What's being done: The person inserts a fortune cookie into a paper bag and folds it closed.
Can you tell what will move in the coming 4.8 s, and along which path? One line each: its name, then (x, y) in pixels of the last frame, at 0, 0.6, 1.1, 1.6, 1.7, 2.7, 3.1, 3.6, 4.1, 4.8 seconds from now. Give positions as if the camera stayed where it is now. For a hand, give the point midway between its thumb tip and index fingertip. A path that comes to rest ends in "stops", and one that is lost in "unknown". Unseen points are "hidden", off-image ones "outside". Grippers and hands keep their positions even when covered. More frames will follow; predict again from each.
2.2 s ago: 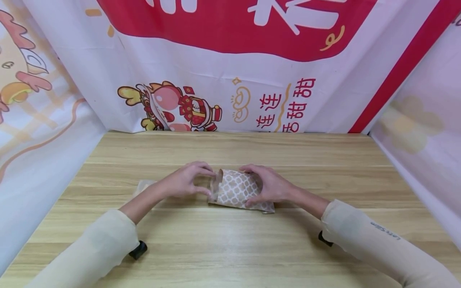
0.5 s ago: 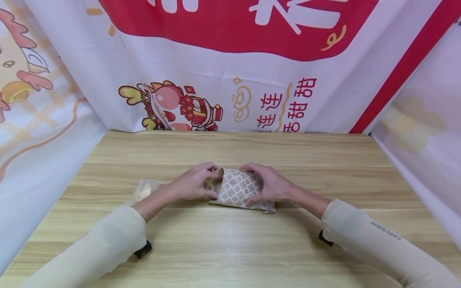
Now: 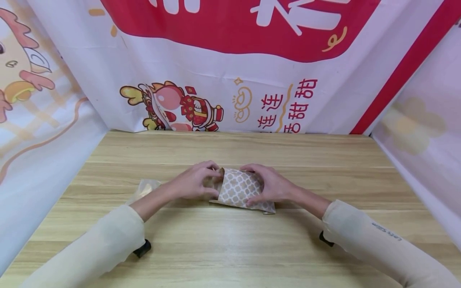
wrapped fortune cookie: (145, 190) (145, 190) (145, 190) (145, 190) (145, 190) (145, 190) (148, 194) (155, 190) (172, 185) (178, 184)
left hand: (218, 185) (201, 181) (183, 181) (169, 184) (168, 184) (159, 198) (154, 197) (160, 191) (177, 187) (184, 188)

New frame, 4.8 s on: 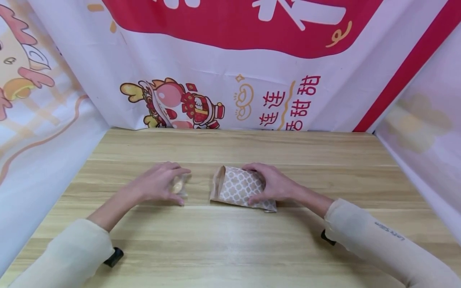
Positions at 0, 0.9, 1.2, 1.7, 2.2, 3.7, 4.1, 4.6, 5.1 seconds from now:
wrapped fortune cookie: (178, 186) (175, 185) (175, 185) (187, 182) (196, 182) (212, 182) (215, 183) stops
left hand: (185, 187) (178, 187) (177, 185) (186, 182) (194, 182) (211, 183) (216, 184) (217, 184) (205, 181)

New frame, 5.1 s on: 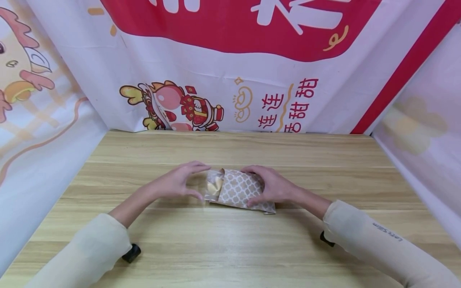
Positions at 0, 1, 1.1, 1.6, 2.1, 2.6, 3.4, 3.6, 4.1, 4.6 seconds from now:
left hand: (204, 182) (207, 180) (207, 180) (210, 183) (213, 182) (215, 184) (218, 183) (215, 179) (206, 171) (215, 178)
right hand: (240, 187) (241, 187) (240, 188) (240, 187) (241, 188) (242, 188) (242, 187) (241, 187) (247, 179) (247, 179)

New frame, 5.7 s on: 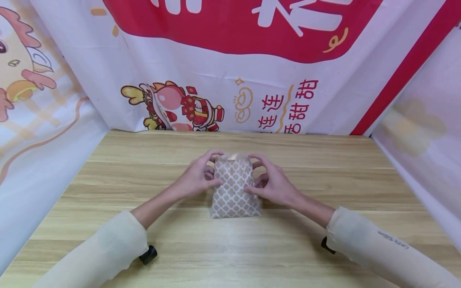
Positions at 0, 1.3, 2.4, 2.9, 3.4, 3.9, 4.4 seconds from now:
patterned brown paper bag: (235, 188) (233, 172) stops
wrapped fortune cookie: (232, 158) (234, 157) (234, 166) (234, 168) (234, 169) hidden hidden
left hand: (220, 168) (218, 162) (221, 172) (224, 171) (225, 160) stops
right hand: (243, 173) (247, 167) (241, 173) (241, 170) (244, 158) (244, 155) (246, 152)

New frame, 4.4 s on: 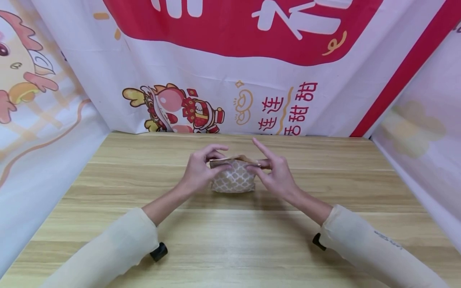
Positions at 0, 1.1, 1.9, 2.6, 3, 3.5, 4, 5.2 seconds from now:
patterned brown paper bag: (233, 176) (233, 185) (233, 189) (233, 190) (234, 191) (235, 191) (234, 190) (238, 193)
left hand: (226, 159) (230, 159) (222, 168) (226, 166) (229, 168) (227, 167) (229, 167) (235, 169)
right hand: (247, 154) (242, 155) (249, 166) (244, 167) (241, 168) (243, 168) (249, 168) (254, 170)

